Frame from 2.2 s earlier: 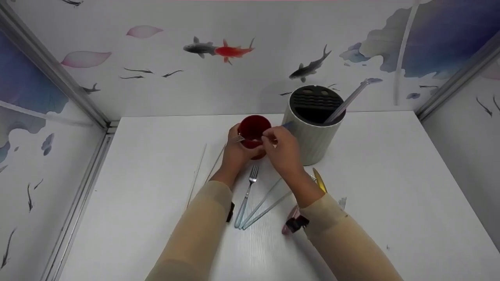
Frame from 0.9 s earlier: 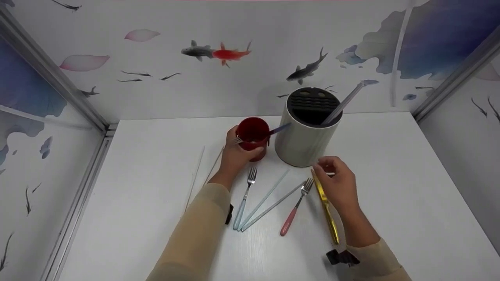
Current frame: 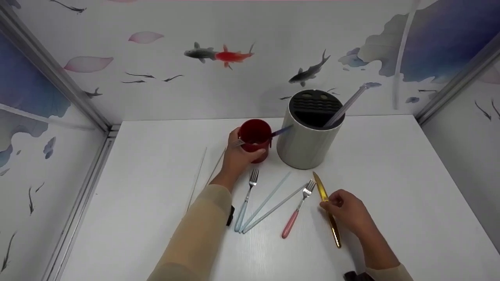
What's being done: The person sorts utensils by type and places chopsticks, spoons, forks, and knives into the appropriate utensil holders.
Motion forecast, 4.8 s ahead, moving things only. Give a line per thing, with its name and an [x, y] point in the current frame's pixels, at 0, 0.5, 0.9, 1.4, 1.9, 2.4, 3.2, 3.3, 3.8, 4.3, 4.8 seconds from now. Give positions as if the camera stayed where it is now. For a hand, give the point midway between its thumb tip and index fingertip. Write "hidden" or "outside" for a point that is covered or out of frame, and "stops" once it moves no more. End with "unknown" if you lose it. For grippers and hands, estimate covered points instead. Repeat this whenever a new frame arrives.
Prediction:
gold table knife: [327, 208] [327, 211] [327, 210] [326, 209] [326, 209] [328, 208] [329, 194] [327, 189] [305, 159] [289, 129] [276, 119]
right hand: [327, 203] [328, 215] [328, 218] [329, 218] [330, 217] [332, 216] [331, 203] [328, 199] [305, 173] [288, 142] [274, 129]

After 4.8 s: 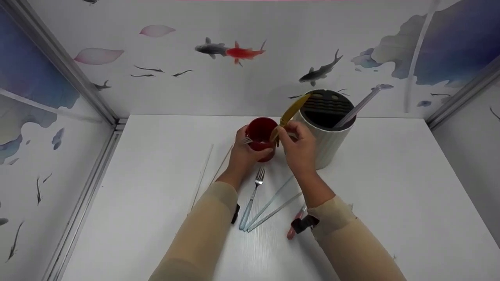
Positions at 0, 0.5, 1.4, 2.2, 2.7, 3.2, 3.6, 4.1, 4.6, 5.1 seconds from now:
gold table knife: [287, 118] [273, 126] [246, 122] stops
right hand: [283, 128] [274, 133] [273, 139] [272, 140] [272, 141] [281, 145] [298, 153] [313, 170] [317, 186] [313, 200]

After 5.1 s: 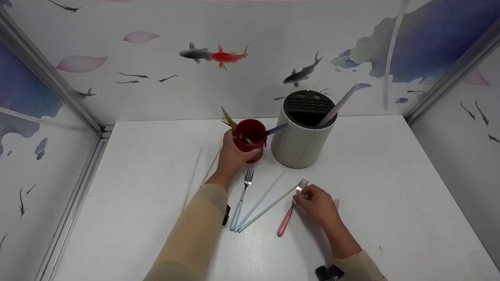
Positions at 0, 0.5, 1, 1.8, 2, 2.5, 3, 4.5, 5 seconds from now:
pink-handled fork: [293, 206] [293, 206] [301, 206] [303, 207] [303, 207] [301, 200] [290, 183] [267, 128] [258, 136]
right hand: [301, 197] [298, 203] [302, 202] [305, 210] [307, 211] [304, 204] [292, 187] [267, 131] [261, 140]

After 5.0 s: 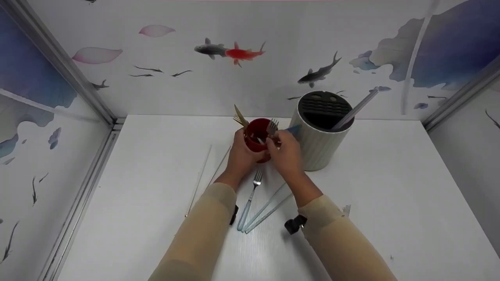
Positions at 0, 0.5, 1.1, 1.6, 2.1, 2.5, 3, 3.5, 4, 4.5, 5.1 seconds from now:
pink-handled fork: [270, 136] [252, 138] stops
pale gray-green chopstick: [276, 208] [276, 208] [276, 208] [276, 208] [276, 208] [276, 208] [276, 208] [276, 208] [279, 208] [280, 208] [286, 198]
left hand: [262, 139] [264, 139] [263, 140] [264, 141] [264, 141] [251, 148] [269, 178] [281, 208] [277, 213] [276, 215] [284, 206]
right hand: [273, 140] [272, 142] [275, 143] [306, 144] [342, 136] [344, 136] [332, 141] [332, 143] [330, 146] stops

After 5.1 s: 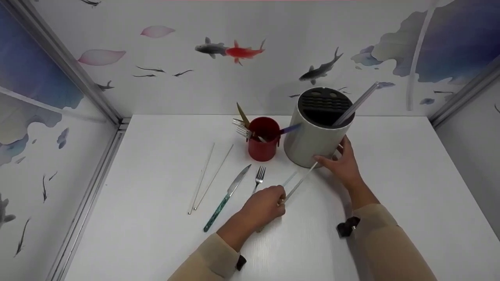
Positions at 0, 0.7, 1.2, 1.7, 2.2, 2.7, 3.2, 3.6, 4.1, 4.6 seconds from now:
pale gray-green chopstick: [287, 196] [290, 170] [285, 139] [292, 98] [304, 80] [303, 93] [304, 95] [305, 103] stops
left hand: [286, 203] [296, 180] [296, 150] [306, 110] [314, 94] [311, 104] [311, 103] [310, 104] [306, 105] [304, 115]

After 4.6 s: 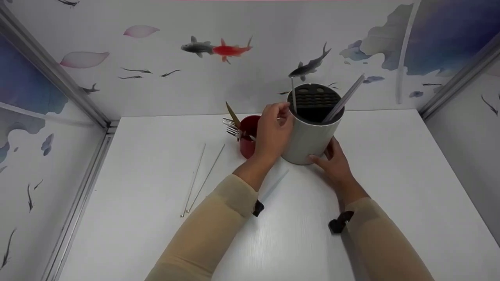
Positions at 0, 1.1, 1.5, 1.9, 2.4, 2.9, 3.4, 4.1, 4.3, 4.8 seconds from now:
light blue chopstick: [265, 198] [265, 198] [265, 198] [265, 200] [268, 202] [269, 197] [284, 179] [294, 153] [295, 144] [298, 115]
left hand: [294, 112] [287, 168] [278, 187] [271, 198] [270, 201] [276, 197] [291, 177] [298, 155] [300, 147] [302, 120]

